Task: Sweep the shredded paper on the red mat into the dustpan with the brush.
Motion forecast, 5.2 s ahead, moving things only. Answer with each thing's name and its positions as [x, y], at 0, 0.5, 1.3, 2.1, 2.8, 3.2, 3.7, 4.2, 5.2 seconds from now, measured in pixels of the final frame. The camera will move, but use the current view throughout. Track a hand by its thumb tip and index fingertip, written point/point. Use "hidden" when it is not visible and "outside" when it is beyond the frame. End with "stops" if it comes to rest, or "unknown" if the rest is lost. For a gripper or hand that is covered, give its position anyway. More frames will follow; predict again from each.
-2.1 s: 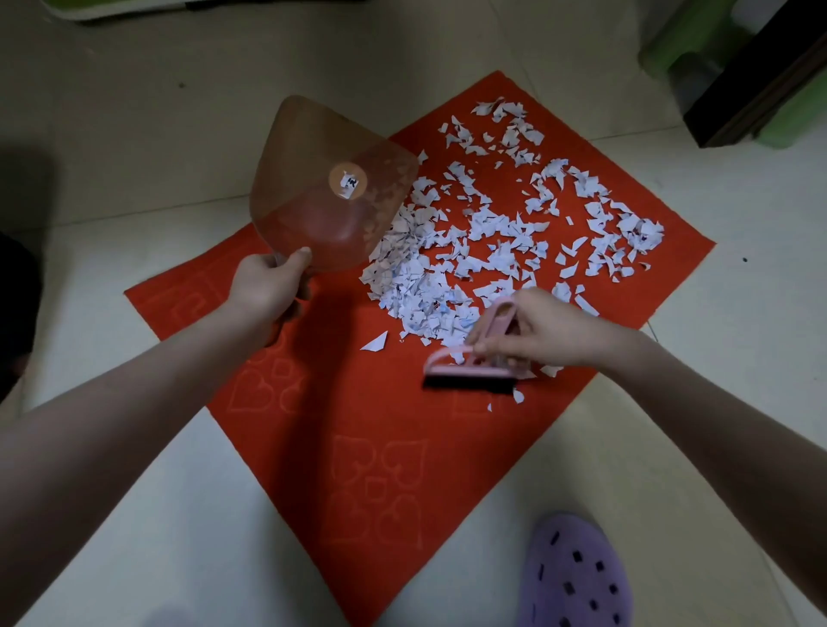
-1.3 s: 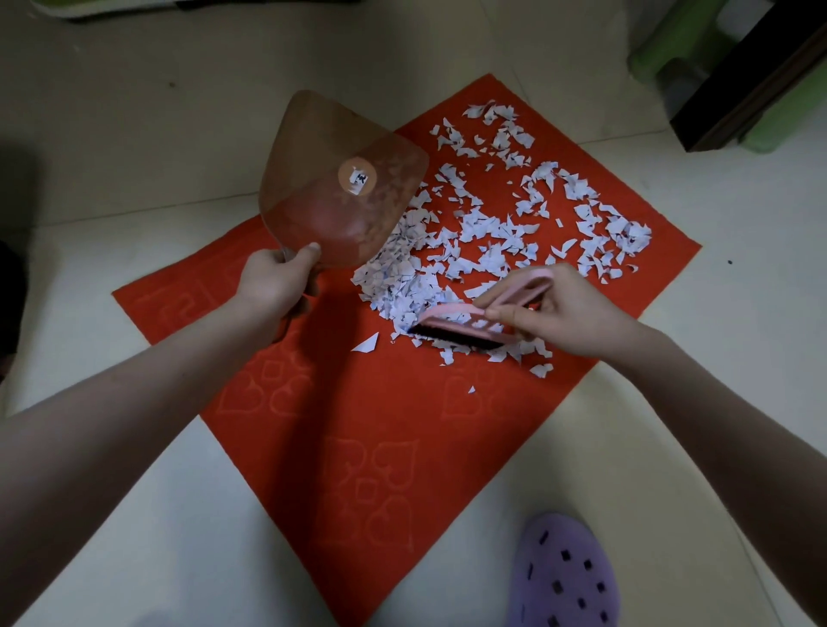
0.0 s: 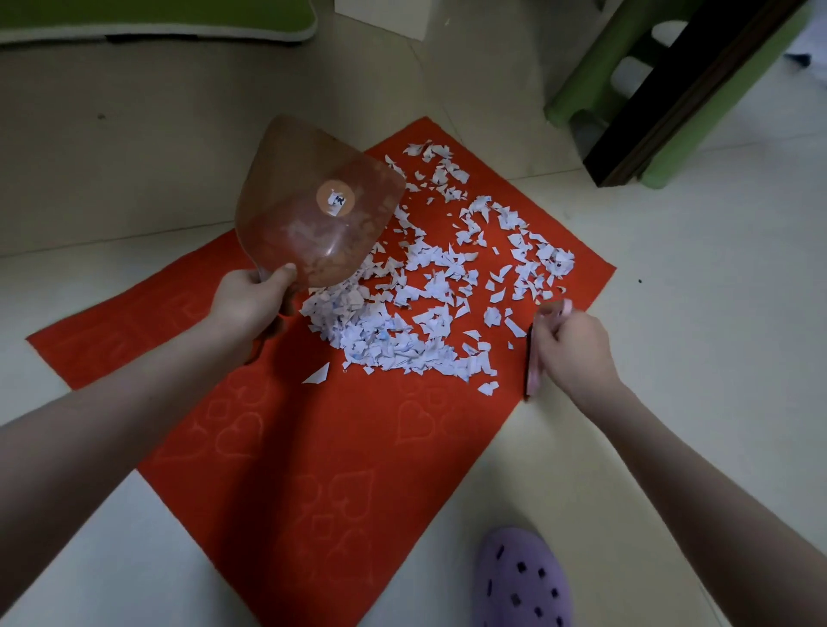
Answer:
translucent brown dustpan: [317, 208] [318, 213] [365, 211] [403, 223] [405, 219] [421, 221] [460, 195] [473, 180] [478, 183]
small pink hand brush: [538, 346] [509, 312] [539, 321] [475, 342] [488, 330] [571, 265] [543, 273] [548, 263] [579, 246]
shredded white paper: [420, 282] [413, 283] [427, 286] [422, 305] [425, 306] [424, 307] [423, 300] [424, 289] [431, 290]
left hand: [293, 260]/[299, 290] [293, 267]/[297, 297] [342, 259]/[345, 289] [377, 271]/[378, 298] [379, 267]/[381, 294] [394, 268]/[397, 296] [426, 234]/[429, 259] [442, 218]/[435, 244] [452, 222]/[449, 246]
right hand: [544, 314]/[538, 332] [532, 285]/[519, 272] [554, 286]/[546, 311] [484, 308]/[474, 307] [506, 300]/[496, 294] [591, 233]/[583, 268] [559, 246]/[552, 261] [560, 228]/[565, 259] [578, 215]/[585, 249]

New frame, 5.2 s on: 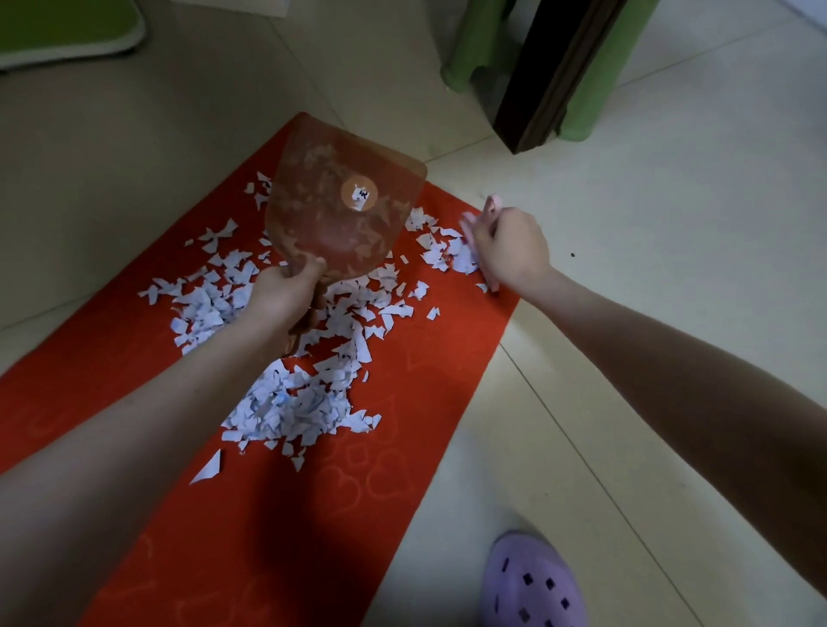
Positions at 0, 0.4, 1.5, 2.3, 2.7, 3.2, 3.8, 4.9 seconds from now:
translucent brown dustpan: [341, 203] [340, 192] [307, 202] [314, 208] [302, 206] [308, 207] [314, 208] [279, 190]
small pink hand brush: [483, 246] [503, 256] [424, 275] [423, 298] [440, 286] [467, 296] [460, 299] [408, 247]
shredded white paper: [329, 330] [329, 330] [311, 341] [315, 343] [308, 346] [309, 345] [311, 346] [299, 343]
left hand: [322, 255]/[326, 285] [317, 249]/[323, 277] [290, 257]/[297, 283] [293, 261]/[299, 289] [286, 260]/[292, 286] [291, 260]/[297, 287] [296, 261]/[301, 290] [268, 245]/[274, 274]
right hand: [476, 210]/[490, 248] [502, 216]/[520, 255] [435, 239]/[432, 258] [413, 274]/[420, 291] [435, 246]/[445, 275] [466, 260]/[466, 275] [460, 267]/[458, 279] [410, 214]/[415, 236]

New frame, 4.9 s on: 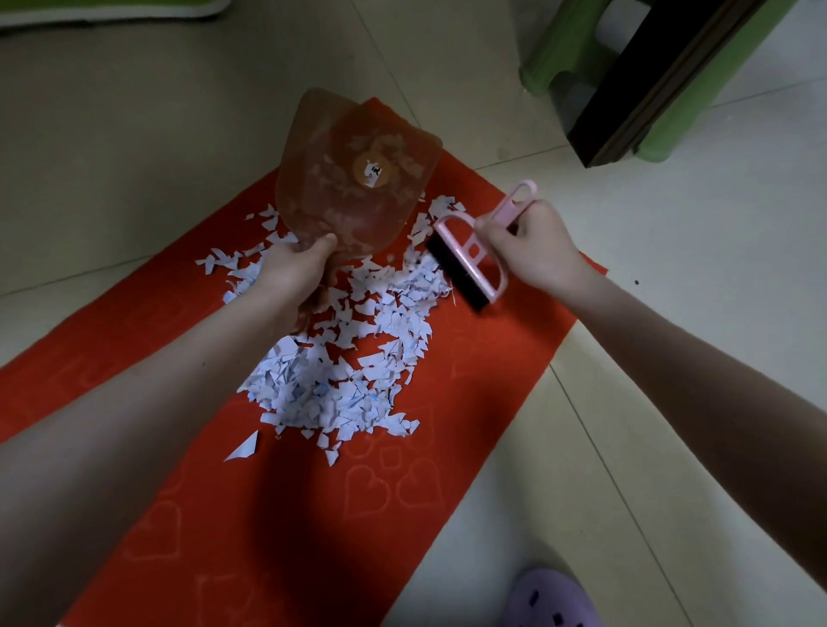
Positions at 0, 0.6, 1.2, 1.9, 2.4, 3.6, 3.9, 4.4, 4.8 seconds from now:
translucent brown dustpan: [354, 178] [353, 181] [360, 178] [365, 180] [368, 181] [355, 181] [345, 182] [329, 161] [291, 154]
small pink hand brush: [474, 255] [442, 274] [451, 302] [446, 293] [505, 268] [475, 283] [479, 275] [494, 192] [436, 204]
shredded white paper: [351, 339] [349, 343] [348, 345] [348, 348] [344, 349] [344, 349] [344, 349] [344, 349] [335, 347]
left hand: [334, 234]/[336, 264] [332, 235]/[335, 264] [337, 237]/[339, 266] [339, 238]/[343, 271] [342, 238]/[343, 273] [331, 239]/[335, 276] [323, 240]/[327, 273] [311, 218]/[315, 251] [281, 214]/[284, 248]
right hand: [482, 220]/[483, 244] [442, 256]/[448, 266] [448, 286]/[458, 299] [452, 259]/[461, 288] [523, 230]/[531, 264] [469, 244]/[486, 279] [483, 240]/[488, 266] [505, 156]/[518, 200] [422, 191]/[450, 217]

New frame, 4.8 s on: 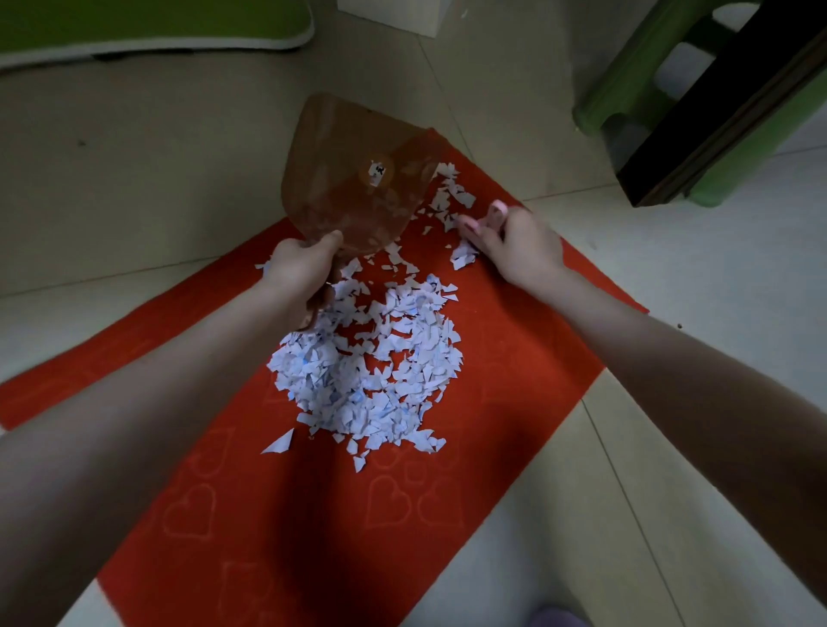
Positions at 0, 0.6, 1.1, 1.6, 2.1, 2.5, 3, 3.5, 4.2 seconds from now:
translucent brown dustpan: [358, 178] [363, 180] [357, 192] [354, 192] [356, 194] [365, 198] stops
small pink hand brush: [483, 233] [499, 228] [533, 235] [499, 235] [489, 241] [456, 247] [486, 231] [484, 232] [458, 255]
right hand: [472, 219]/[496, 246] [502, 197]/[516, 234] [538, 197]/[551, 240] [503, 201]/[515, 237] [487, 209]/[495, 233] [451, 230]/[473, 243] [480, 202]/[499, 231] [477, 209]/[498, 236] [452, 234]/[472, 258]

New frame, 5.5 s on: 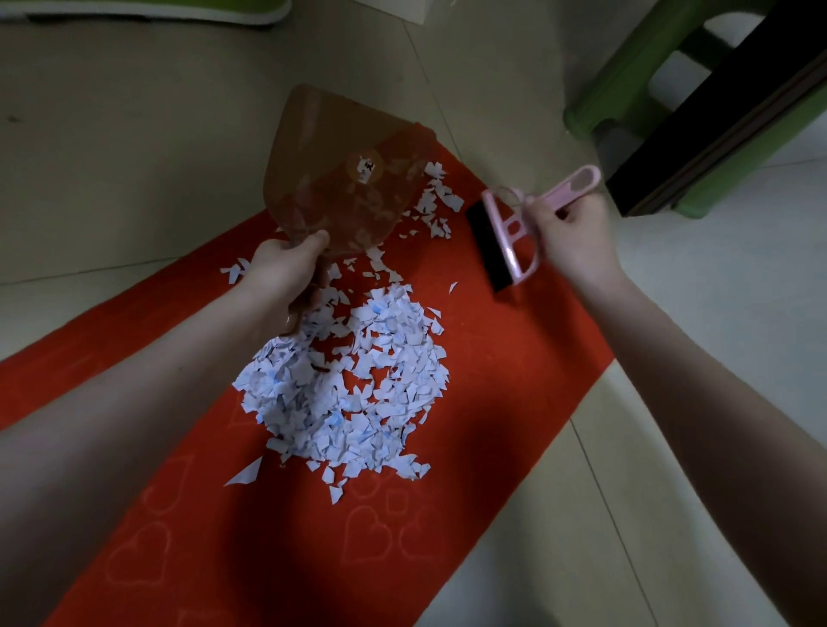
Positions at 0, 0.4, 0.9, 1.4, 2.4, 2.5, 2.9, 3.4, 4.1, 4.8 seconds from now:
translucent brown dustpan: [345, 175] [345, 182] [355, 186] [349, 183] [351, 184] [354, 182] [348, 186] [339, 185] [324, 160] [306, 158]
small pink hand brush: [512, 233] [473, 271] [486, 270] [532, 268] [509, 291] [502, 296] [483, 263] [478, 270] [462, 186] [444, 183]
left hand: [328, 231]/[329, 261] [326, 236]/[329, 266] [336, 238]/[341, 270] [331, 237]/[334, 269] [329, 242]/[331, 277] [330, 240]/[332, 274] [327, 244]/[329, 278] [319, 242]/[321, 277] [316, 219]/[316, 246] [302, 218]/[302, 243]
right hand: [532, 198]/[529, 224] [483, 237]/[476, 256] [488, 251]/[492, 266] [539, 226]/[551, 262] [519, 261]/[516, 283] [508, 264]/[510, 283] [494, 237]/[499, 248] [474, 244]/[481, 254] [463, 153]/[472, 197] [442, 157]/[463, 189]

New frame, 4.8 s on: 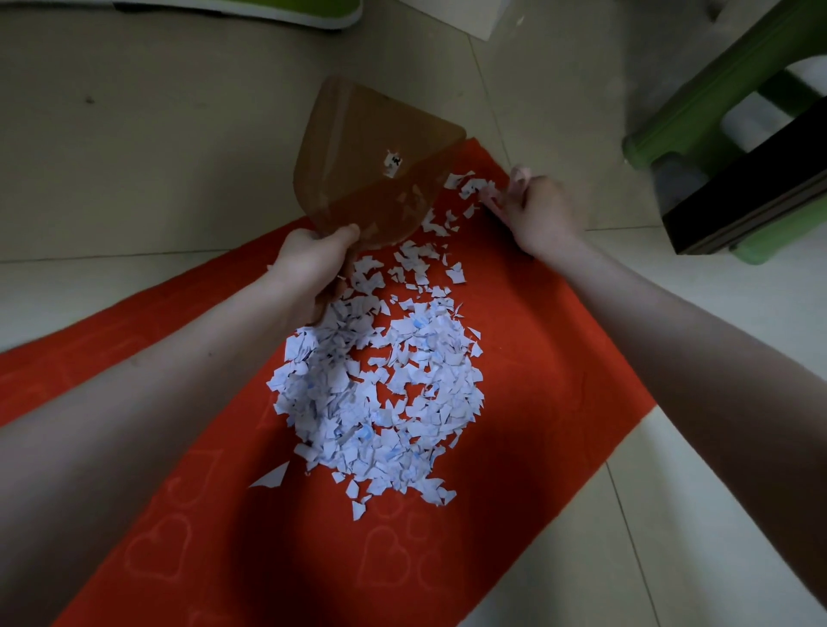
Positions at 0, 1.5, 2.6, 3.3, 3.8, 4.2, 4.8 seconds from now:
translucent brown dustpan: [372, 167] [356, 148] [344, 145] [334, 144] [336, 149] [341, 145] [339, 152]
small pink hand brush: [504, 204] [512, 195] [489, 160] [478, 192] [465, 223] [485, 177] [486, 226]
left hand: [359, 226]/[356, 251] [346, 208]/[349, 235] [335, 205]/[334, 233] [325, 206]/[324, 234] [325, 211]/[321, 247] stops
right hand: [505, 178]/[523, 212] [519, 164]/[520, 184] [501, 116]/[495, 152] [484, 180]/[473, 175] [469, 208]/[464, 206] [501, 140]/[494, 167] [491, 201]/[481, 202]

